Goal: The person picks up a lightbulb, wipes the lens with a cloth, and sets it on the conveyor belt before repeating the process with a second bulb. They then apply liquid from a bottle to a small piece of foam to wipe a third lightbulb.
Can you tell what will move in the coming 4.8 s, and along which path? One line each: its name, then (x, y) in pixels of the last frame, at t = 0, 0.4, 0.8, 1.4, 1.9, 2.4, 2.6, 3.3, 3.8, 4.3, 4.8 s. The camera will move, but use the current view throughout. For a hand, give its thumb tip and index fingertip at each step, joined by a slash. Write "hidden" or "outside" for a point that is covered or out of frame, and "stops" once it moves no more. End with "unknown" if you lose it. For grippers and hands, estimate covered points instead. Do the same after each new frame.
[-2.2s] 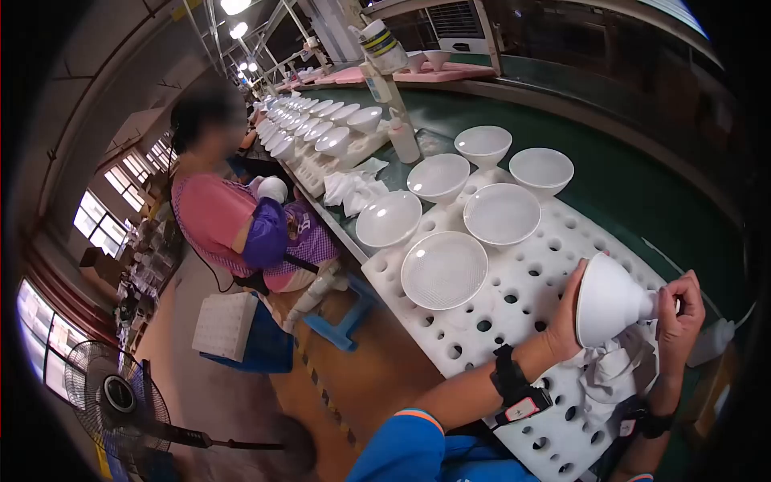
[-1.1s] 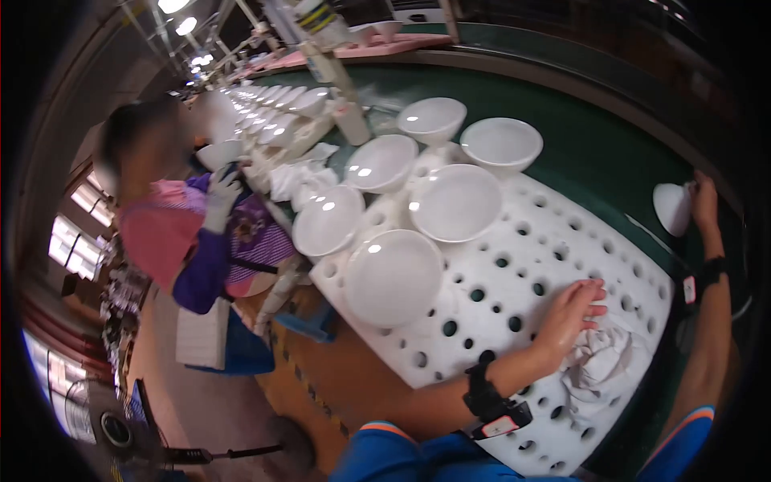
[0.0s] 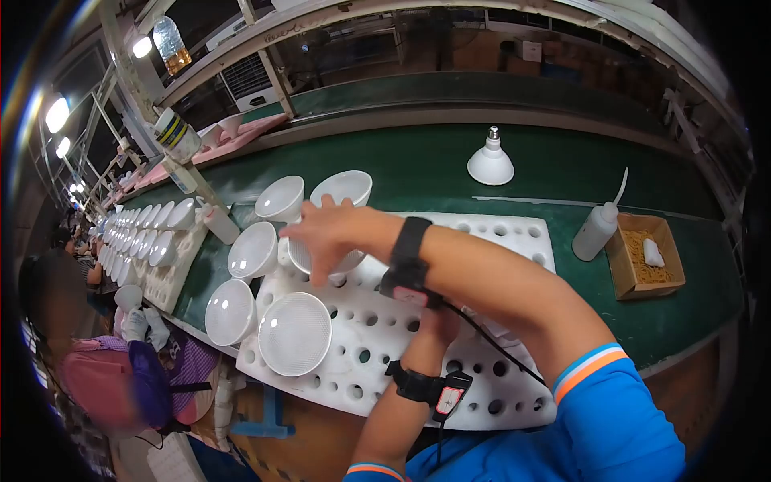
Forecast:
white reflector lightbulb: (323, 251) (479, 236) (493, 257) (487, 264) (484, 265) (483, 293) (482, 285) (464, 271) (486, 275) (491, 260) (498, 274)
left hand: (439, 274)/(455, 263) (428, 258)/(447, 260) (441, 252)/(452, 259) (434, 258)/(437, 265) (432, 259)/(449, 263) (447, 261)/(475, 258) (453, 254)/(483, 246) (443, 256)/(470, 243) (428, 268)/(445, 269) (445, 261)/(466, 273) (445, 263)/(458, 283)
right hand: (325, 285)/(286, 235) (498, 256)/(480, 178) (531, 282)/(510, 206) (532, 282)/(511, 215) (524, 275)/(513, 213) (522, 252)/(504, 235) (519, 260)/(501, 230) (493, 249)/(469, 211) (513, 258)/(486, 220) (528, 231)/(504, 220) (531, 247)/(507, 234)

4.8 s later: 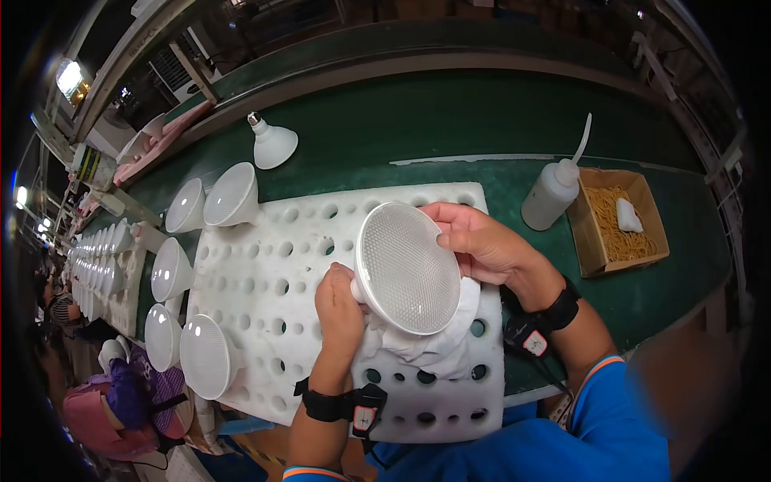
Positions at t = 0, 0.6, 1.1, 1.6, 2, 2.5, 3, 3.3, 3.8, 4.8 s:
white reflector lightbulb: (405, 269) (401, 274) (408, 271) (401, 288) (384, 296) (382, 303) (384, 303) (392, 311) (401, 314) (412, 313)
left hand: (334, 263)/(359, 282) (347, 264)/(366, 279) (337, 255)/(361, 270) (354, 268)/(362, 278) (352, 270)/(365, 259) (353, 273)/(364, 258) (354, 276)/(368, 266) (339, 261)/(371, 267) (335, 265)/(361, 286) (349, 267)/(360, 286)
right hand: (435, 241)/(407, 220) (429, 254)/(401, 224) (431, 249)/(404, 235) (439, 272)/(408, 241) (435, 281)/(400, 250) (428, 292)/(394, 258) (413, 277)/(398, 259) (405, 298)/(403, 260) (403, 342)/(397, 252) (431, 291)/(390, 263)

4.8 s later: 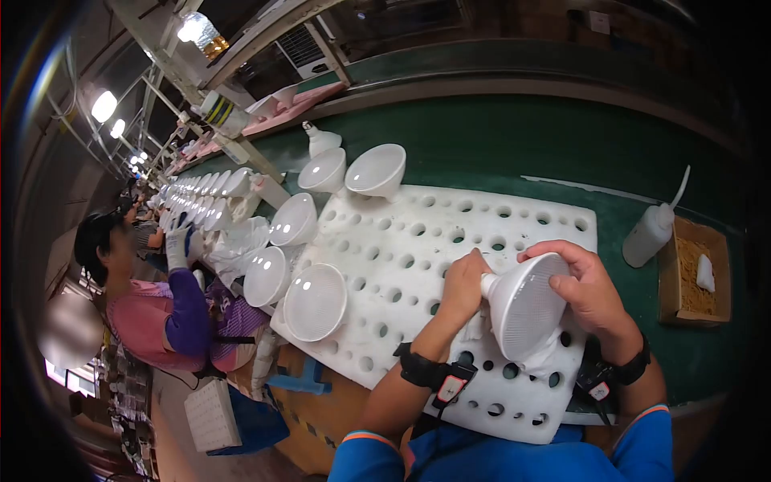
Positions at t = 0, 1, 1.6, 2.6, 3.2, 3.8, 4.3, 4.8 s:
white reflector lightbulb: (525, 305) (512, 312) (511, 312) (521, 311) (523, 314) (515, 317) stops
right hand: (552, 284)/(527, 254) (550, 291)/(525, 260) (548, 289)/(525, 257) (548, 294)/(521, 267) (546, 295)/(521, 266) (535, 310)/(516, 262) (549, 307)/(515, 269) (547, 309)/(514, 271)

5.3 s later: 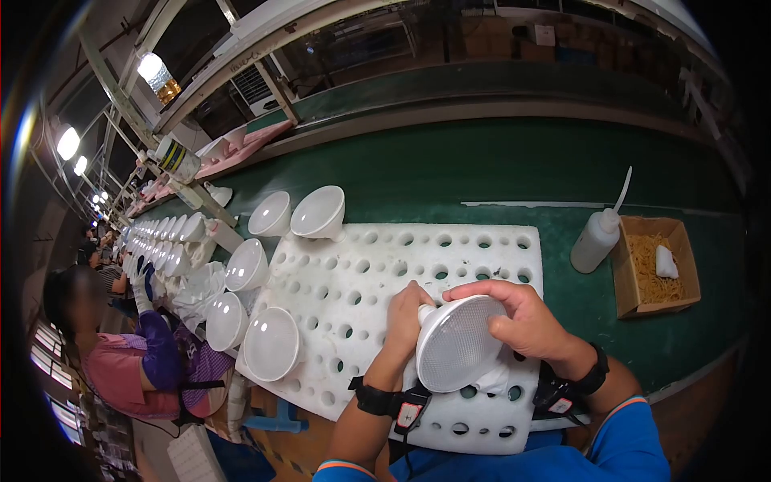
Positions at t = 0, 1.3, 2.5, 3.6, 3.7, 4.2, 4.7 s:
white reflector lightbulb: (460, 343) (456, 341) (454, 344) (479, 324) (480, 318) (480, 322) (479, 325)
left hand: (412, 282)/(432, 308) (410, 281)/(431, 307) (412, 282)/(430, 308) (454, 316)/(447, 310) stops
right hand: (484, 328)/(451, 297) (482, 329)/(454, 299) (465, 336)/(449, 300) (487, 291)/(467, 274) (494, 285)/(473, 266) (498, 298)/(471, 269) (495, 305)/(469, 274)

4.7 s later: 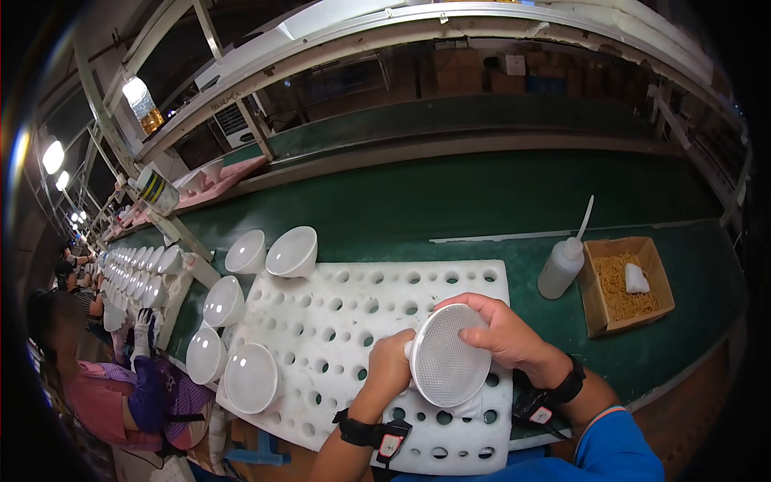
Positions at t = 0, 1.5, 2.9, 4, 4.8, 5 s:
white reflector lightbulb: (449, 355) (448, 357) (418, 343) (426, 367) (431, 368) (435, 368)
white wiping cloth: (469, 407) (469, 407) (496, 295) stops
left hand: (424, 351)/(419, 348) (425, 350)/(419, 348) (416, 329)/(423, 314) (424, 347)/(436, 331) (430, 348)/(433, 333) (429, 347)/(426, 341)
right hand: (462, 336)/(436, 309) (449, 336)/(433, 312) (501, 309)/(506, 281) (430, 358)/(424, 321) (452, 356)/(428, 324) (452, 356)/(430, 324)

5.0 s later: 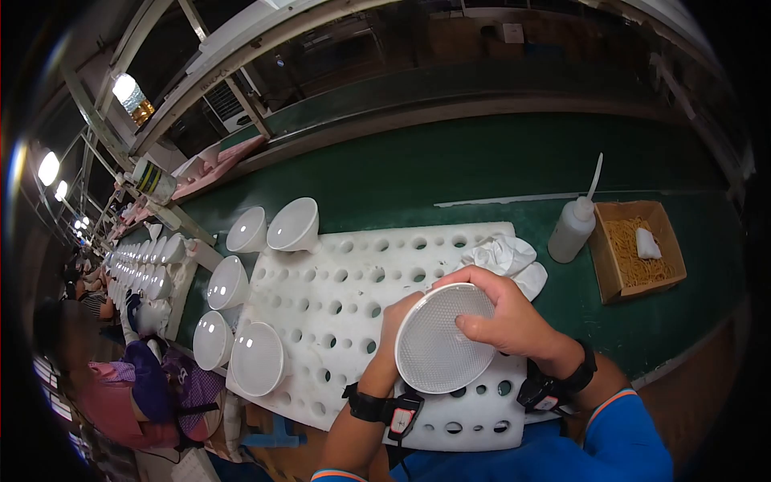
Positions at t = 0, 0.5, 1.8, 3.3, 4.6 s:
right hand: (463, 323)/(438, 288) (445, 319)/(434, 290) (464, 321)/(437, 293) (457, 313)/(433, 289) (466, 321)/(436, 287)

